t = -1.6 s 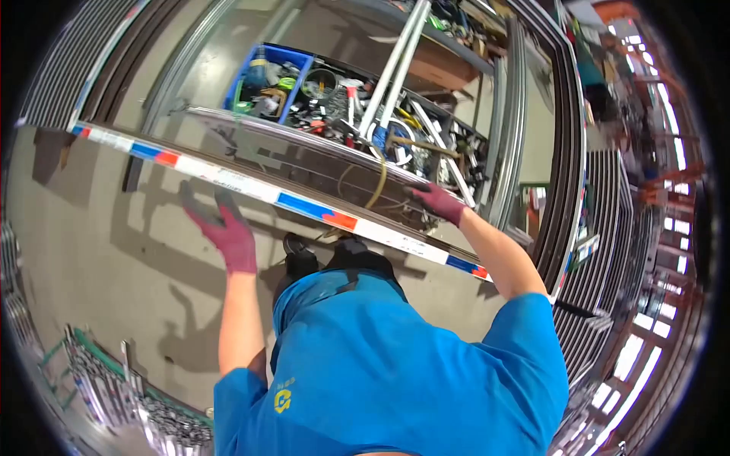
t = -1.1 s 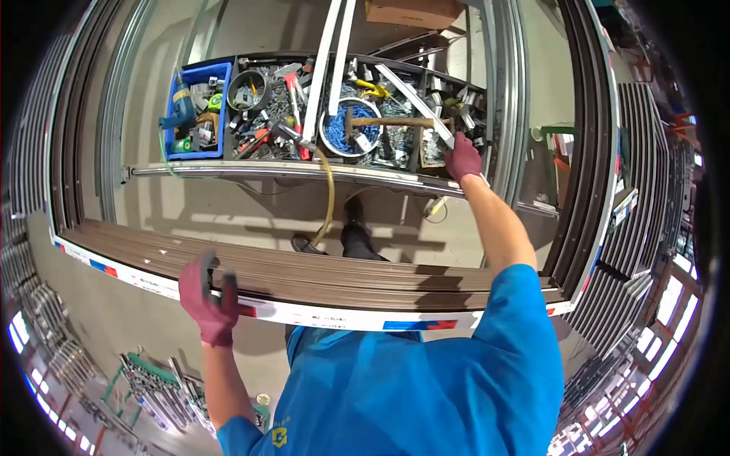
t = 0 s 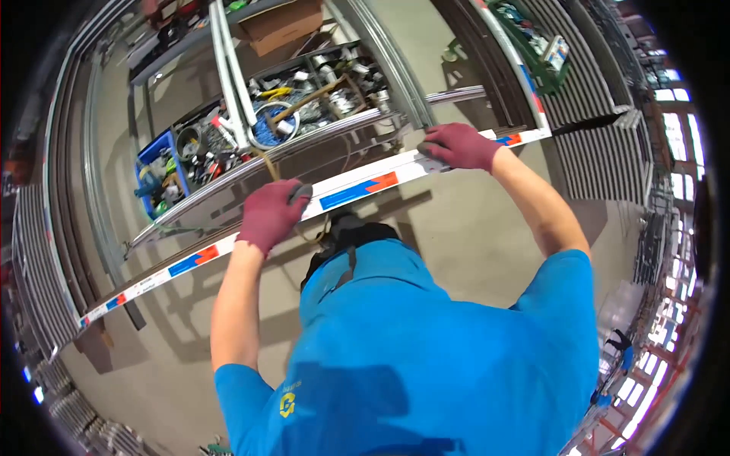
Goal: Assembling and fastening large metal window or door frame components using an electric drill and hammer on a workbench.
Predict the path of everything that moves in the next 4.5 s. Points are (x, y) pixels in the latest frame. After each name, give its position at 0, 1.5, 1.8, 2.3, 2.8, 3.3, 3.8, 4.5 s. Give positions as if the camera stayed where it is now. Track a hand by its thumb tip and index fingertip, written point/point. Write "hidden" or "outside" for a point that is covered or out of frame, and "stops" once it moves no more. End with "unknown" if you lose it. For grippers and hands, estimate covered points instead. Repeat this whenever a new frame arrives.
short white angle bar: (371, 173) hidden hidden (493, 238) stops
wooden-handled hammer: (306, 100) (306, 100) (419, 93) (415, 101) (380, 111) (444, 131) (485, 85) (462, 131)
small aluminium profile offcut: (285, 127) (392, 119) (400, 113) (412, 126) (398, 146) (275, 123) (365, 159) (394, 184)
left hand: (308, 198)/(303, 191) (295, 277)/(288, 255) (290, 311)/(278, 285) (330, 243)/(296, 196) (398, 145)/(381, 126) (295, 134)/(266, 107) (363, 156)/(358, 126) (394, 221)/(397, 162)
right hand: (428, 155)/(422, 145) (396, 137)/(408, 117) (410, 120)/(416, 102) (418, 137)/(431, 121) (414, 171)/(413, 141) (477, 123)/(458, 114) (516, 141)/(508, 94) (494, 149)/(477, 136)

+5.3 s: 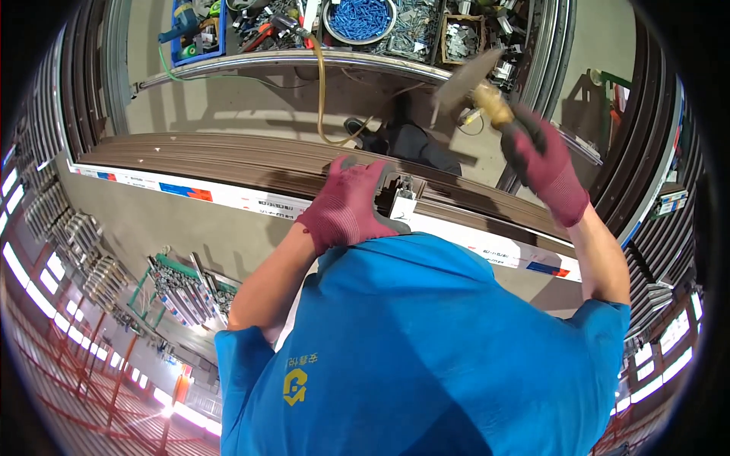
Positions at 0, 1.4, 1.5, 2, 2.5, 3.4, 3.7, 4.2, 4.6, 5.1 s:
wooden-handled hammer: (490, 103) (506, 222) (514, 220) (511, 208) stops
small aluminium profile offcut: (398, 199) (494, 209) (500, 205) (470, 168) hidden hidden hidden hidden hidden hidden
blue electric drill with yellow tape: (185, 19) (185, 19) (185, 19) (321, 60) (446, 174) (542, 318) (535, 317) (532, 316) (528, 322) (539, 305)
left hand: (401, 236)/(381, 159) (441, 187)/(431, 149) (402, 146)/(391, 118) (329, 91)/(325, 88) (407, 249)/(395, 197) (325, 273)/(326, 270) (318, 280)/(321, 271) (310, 275)/(318, 269) stops
right hand: (503, 130)/(496, 125) (501, 196)/(496, 206) (509, 195)/(504, 205) (474, 216)/(486, 199) (471, 162)/(431, 148) (585, 305)/(561, 273) (577, 298)/(551, 267) (575, 306)/(551, 271) (572, 317)/(545, 284) (584, 282)/(562, 258)

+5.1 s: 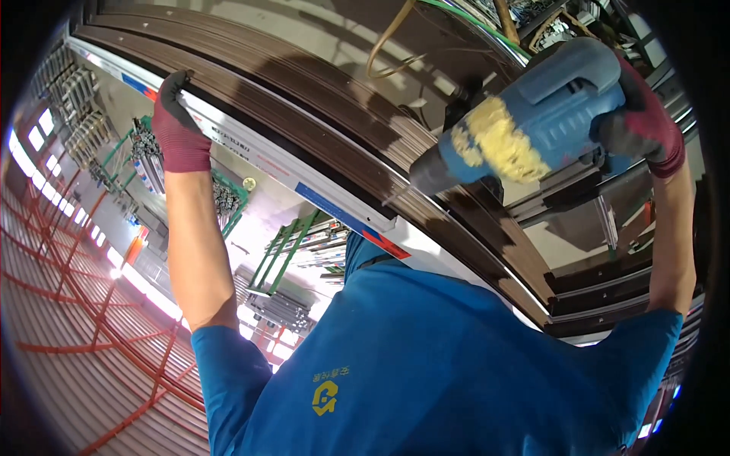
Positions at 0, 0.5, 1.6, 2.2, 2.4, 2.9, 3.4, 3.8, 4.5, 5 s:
blue electric drill with yellow tape: (522, 125) (512, 111) (499, 117) (502, 122) (616, 88) hidden hidden hidden hidden hidden
left hand: (173, 80)/(186, 68) (171, 85)/(180, 73) (167, 91)/(178, 79) (171, 85)/(181, 75) (172, 70)/(177, 67) outside unknown
right hand: (612, 118)/(572, 68) (570, 118)/(538, 68) (559, 142)/(525, 79) (553, 137)/(520, 73) (651, 111)/(609, 56) unknown

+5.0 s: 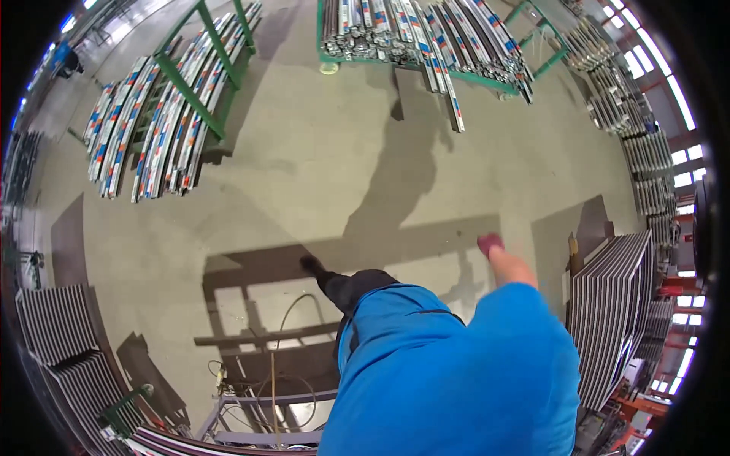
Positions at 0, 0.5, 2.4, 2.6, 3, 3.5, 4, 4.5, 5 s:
long brown aluminium profile with printed white film: hidden hidden (531, 82) (523, 80) (495, 79) (498, 81) (513, 164) (480, 266) (396, 435)
left hand: (273, 447)/(268, 434) (307, 416)/(301, 398) (545, 105)/(521, 101) (540, 103)/(519, 106) (549, 95)/(534, 102) (558, 99)/(547, 110) (557, 244)/(543, 252) (483, 356)/(466, 359) (403, 371)/(392, 347)
right hand: (477, 241)/(483, 243) (475, 218)/(478, 219) (528, 99)/(514, 102) (524, 89)/(515, 79) (473, 54)/(464, 46) (476, 57)/(468, 52) (496, 95)/(488, 91) (516, 192)/(496, 195) (457, 319)/(398, 350)

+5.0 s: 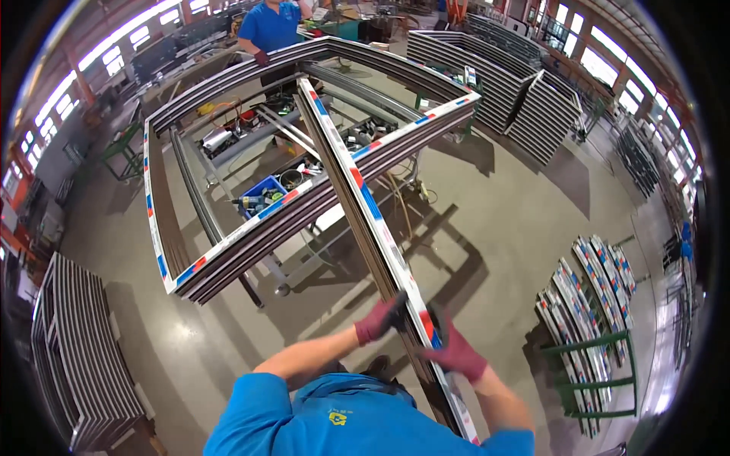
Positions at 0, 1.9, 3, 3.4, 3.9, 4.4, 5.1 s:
long brown aluminium profile with printed white film: (376, 234) (345, 99) (336, 96) (346, 92) (351, 84) (356, 83) (358, 84)
left hand: (402, 293)/(410, 306) (377, 136)/(380, 145) (375, 117)/(366, 137) (373, 113)/(375, 127) (371, 107)/(372, 122) (372, 114)/(375, 127) (382, 114)/(382, 126)
right hand: (419, 354)/(431, 307) (368, 119)/(358, 122) (388, 118)/(384, 123) (383, 130)/(382, 137) (400, 133)/(399, 125) (387, 123)/(385, 117) (434, 182)/(432, 182)

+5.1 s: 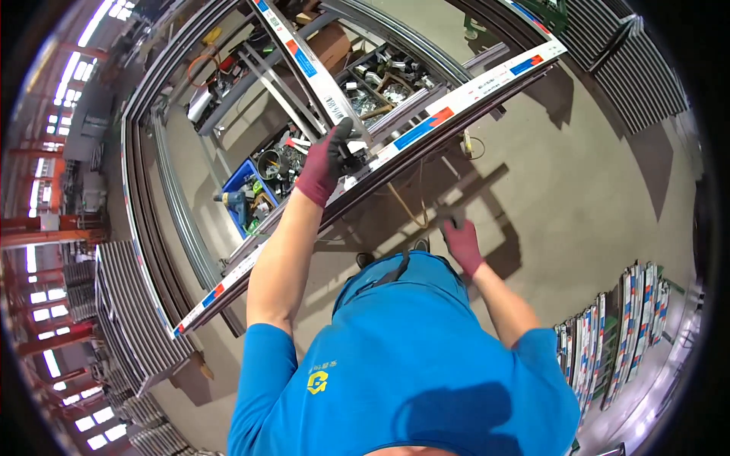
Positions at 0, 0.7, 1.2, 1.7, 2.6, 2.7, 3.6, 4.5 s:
long brown aluminium profile with printed white film: (299, 59) (342, 41) (352, 47) stops
pneumatic screwdriver with air hose: (311, 158) (311, 158) (311, 158) (343, 161) (366, 169) (378, 180) (439, 226) (447, 264)
left hand: (348, 121)/(358, 131) (407, 108)/(410, 121) (377, 137)/(380, 141) (343, 172)/(340, 166) (381, 193)/(381, 191) (386, 196)/(387, 192) (343, 132)/(342, 135) (316, 164)/(318, 161)
right hand: (445, 225)/(445, 219) (467, 294)/(465, 298) (456, 262)/(454, 265) (435, 284)/(439, 282) (415, 223)/(407, 221) (425, 222)/(415, 222) (445, 279)/(443, 280) (448, 265)/(450, 265)

